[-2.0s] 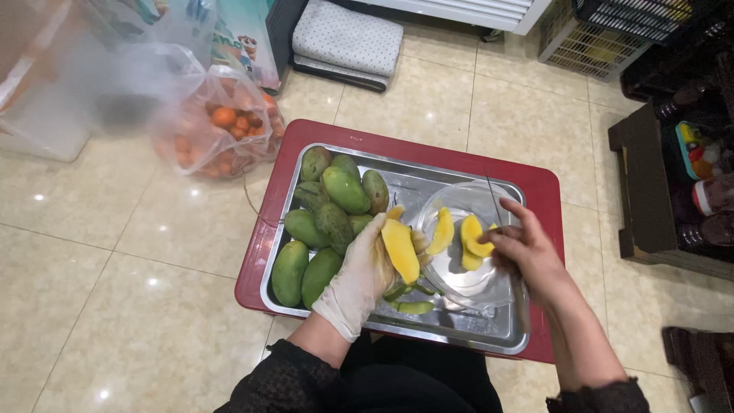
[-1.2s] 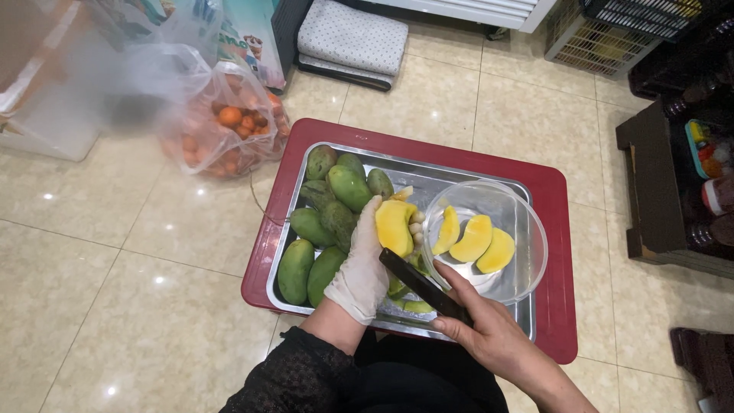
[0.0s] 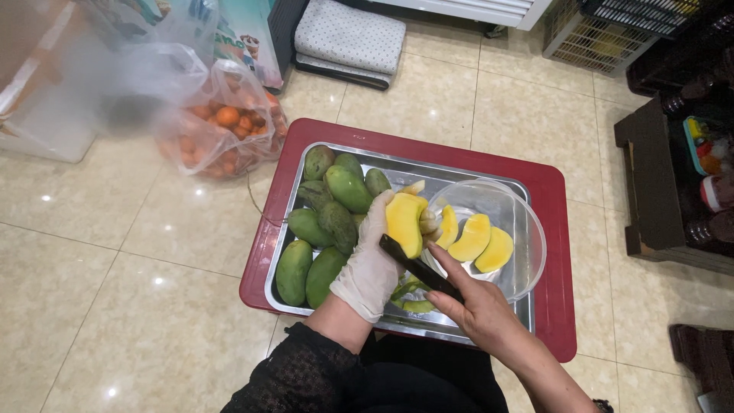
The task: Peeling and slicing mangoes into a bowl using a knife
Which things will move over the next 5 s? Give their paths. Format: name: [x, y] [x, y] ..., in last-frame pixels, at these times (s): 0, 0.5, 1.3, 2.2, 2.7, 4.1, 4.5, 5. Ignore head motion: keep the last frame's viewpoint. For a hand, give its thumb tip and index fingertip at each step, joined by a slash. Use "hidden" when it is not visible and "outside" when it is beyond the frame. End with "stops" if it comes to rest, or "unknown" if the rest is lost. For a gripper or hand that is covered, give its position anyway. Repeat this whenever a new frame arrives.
dark knife with wooden handle: [436, 280] [425, 273] [432, 291] [414, 274] stops
peeled mango with pit: [405, 223] [405, 228] [396, 235] [398, 249] [393, 245] [396, 257] stops
left hand: [393, 190]/[420, 185] [391, 196]/[420, 191] [388, 201]/[411, 195] [384, 217]/[408, 212] [374, 214]/[399, 205] [377, 222]/[393, 220] [374, 217]/[391, 213] [387, 219]/[390, 219]
right hand: [429, 294]/[431, 243] [420, 286]/[423, 235] [427, 308]/[422, 250] [418, 294]/[407, 230] [420, 294]/[406, 231] [408, 285]/[400, 236] stops

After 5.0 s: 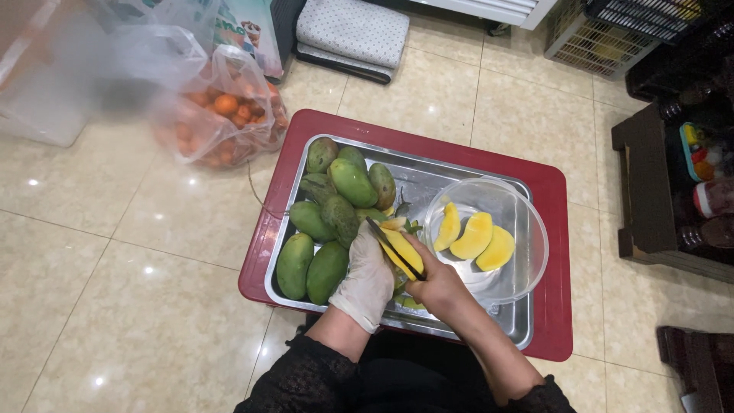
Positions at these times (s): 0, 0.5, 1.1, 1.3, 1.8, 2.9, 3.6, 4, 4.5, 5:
dark knife with wooden handle: [413, 271] [425, 263] [428, 267] [429, 267] [442, 260] [432, 263] [420, 258] [414, 250] [419, 261] [409, 256]
peeled mango with pit: [396, 254] [408, 252] [411, 248] [411, 247] [414, 244] [399, 252] [393, 251] [391, 247] [396, 253] [398, 256]
curved mango slice: hidden [421, 244] [424, 240] [425, 240] [426, 231] [410, 240] [400, 238] [398, 233] [404, 239] [401, 238]
left hand: [392, 215]/[395, 216] [420, 256]/[415, 223] [427, 263]/[404, 210] [433, 258]/[406, 205] [425, 255]/[420, 235] [401, 253]/[395, 245] [395, 250]/[390, 245] [393, 247]/[388, 241] [399, 253]/[395, 246] [397, 251]/[398, 248]
right hand: [411, 285]/[403, 236] [430, 285]/[428, 228] [430, 288]/[430, 229] [430, 290]/[431, 229] [445, 279]/[438, 207] [436, 283]/[423, 223] [421, 275]/[416, 225] [415, 264]/[414, 219] [423, 281]/[416, 232] [402, 268]/[412, 231]

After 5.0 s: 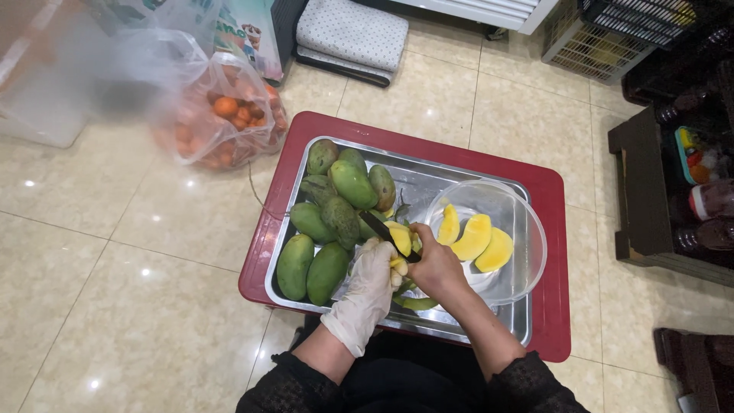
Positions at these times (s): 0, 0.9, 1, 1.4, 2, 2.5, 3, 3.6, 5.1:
dark knife with wooden handle: [408, 255] [436, 275] [437, 275] [422, 263] [427, 253] [429, 245] [432, 243] stops
peeled mango with pit: [397, 255] [398, 245] [398, 245] [396, 247] [399, 244] [398, 240] [401, 242] stops
curved mango slice: [400, 237] [412, 237] [413, 237] [405, 233] [412, 231] [418, 235] stops
left hand: [396, 250]/[397, 247] [406, 249]/[407, 246] [405, 243]/[405, 241] [401, 245]/[404, 235] [405, 245]/[411, 240] [407, 249]/[412, 237] [408, 254]/[414, 246] [409, 251]/[416, 244] [406, 247]/[408, 229]
right hand: [401, 266]/[411, 230] [425, 284]/[410, 228] [425, 284]/[411, 228] [424, 283]/[412, 225] [423, 270]/[426, 210] [416, 260]/[440, 205] [417, 257]/[433, 221] [430, 256]/[435, 224] [430, 256]/[437, 226]

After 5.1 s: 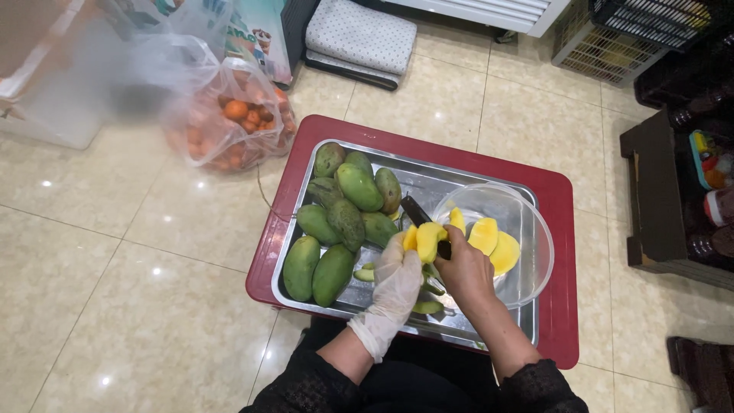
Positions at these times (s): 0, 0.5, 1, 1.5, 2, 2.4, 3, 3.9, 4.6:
dark knife with wooden handle: [443, 245] [455, 243] [498, 270] [514, 260] [520, 241] [539, 266] [479, 268] [486, 271] [488, 274]
peeled mango with pit: [411, 240] [427, 243] [426, 236] [423, 237] stops
curved mango slice: [429, 240] [444, 241] [490, 242] [498, 243] [483, 231] [455, 228] [470, 217] [472, 217] [477, 221]
left hand: [413, 249]/[415, 231] [427, 255]/[434, 244] [418, 251]/[419, 238] [447, 259]/[447, 212] [481, 255]/[474, 220] [443, 232]/[462, 226] [465, 255]/[478, 225] [470, 260]/[478, 218] [452, 228]/[479, 239]
right hand: [437, 258]/[444, 228] [444, 259]/[457, 235] [478, 246]/[475, 227] [506, 254]/[504, 227] [498, 247]/[530, 206] [535, 250]/[538, 218] [475, 275]/[478, 228] [475, 271]/[476, 223] [482, 280]/[478, 227]

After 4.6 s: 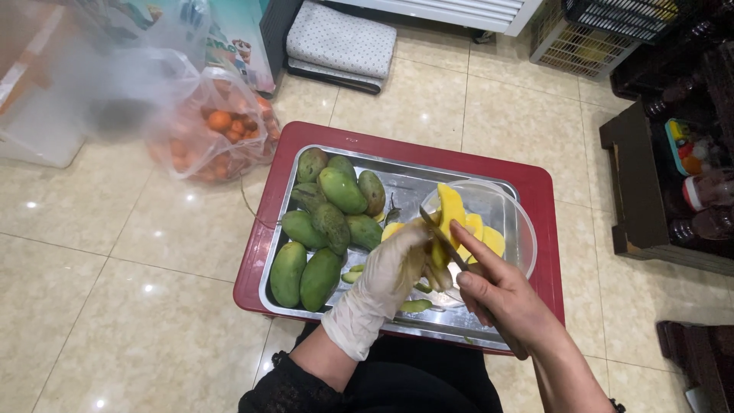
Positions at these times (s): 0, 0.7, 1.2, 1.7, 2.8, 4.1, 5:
dark knife with wooden handle: [466, 270] [447, 274] [447, 284] [444, 284] [434, 267] [416, 280] [546, 274]
curved mango slice: [451, 218] [416, 216] [411, 220] [404, 220] [406, 242] [340, 248] [452, 185]
wide mango slice: [493, 242] [493, 242] [493, 242] [493, 242] [493, 242] [493, 242] [481, 231]
left hand: [427, 226]/[454, 235] [386, 190]/[426, 177] [374, 193]/[420, 194] [370, 192]/[417, 196] [387, 209]/[424, 213] [327, 221]/[357, 211] [455, 248]/[476, 211]
right hand: [459, 275]/[454, 224] [440, 281]/[434, 229] [437, 289]/[434, 238] [431, 291]/[430, 243] [425, 277]/[420, 238] [406, 254]/[396, 246] [542, 260]/[538, 238]

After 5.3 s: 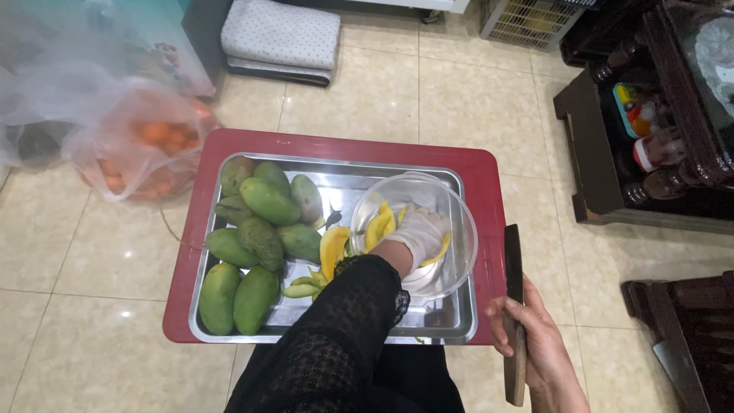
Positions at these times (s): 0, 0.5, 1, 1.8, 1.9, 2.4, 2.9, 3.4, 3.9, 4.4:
dark knife with wooden handle: [514, 312] [514, 316] [520, 317] [480, 308] [480, 307] [484, 302] [483, 283] [484, 292] [486, 298] [502, 290]
wide mango slice: [438, 249] [446, 256] [453, 254] [464, 219] [464, 220] [469, 229] [480, 250] [481, 264] [478, 272] [487, 271]
wide mango slice: hidden [395, 251] [457, 298] stops
left hand: [437, 236]/[444, 228] [445, 264]/[431, 219] [454, 242]/[453, 234] [450, 194]/[452, 184] [450, 194]/[451, 185] [454, 203]/[452, 192] [474, 225]/[479, 217] [465, 219]/[480, 227] [471, 233]/[465, 241] [469, 254]/[490, 247]
right hand: [506, 301]/[505, 270] [507, 303]/[503, 286] [520, 302]/[527, 267] [482, 320]/[492, 283] [481, 320]/[493, 284] [481, 310]/[497, 273] [480, 293]/[500, 252] [474, 304]/[503, 253] [478, 305]/[491, 248] [491, 296]/[516, 242]

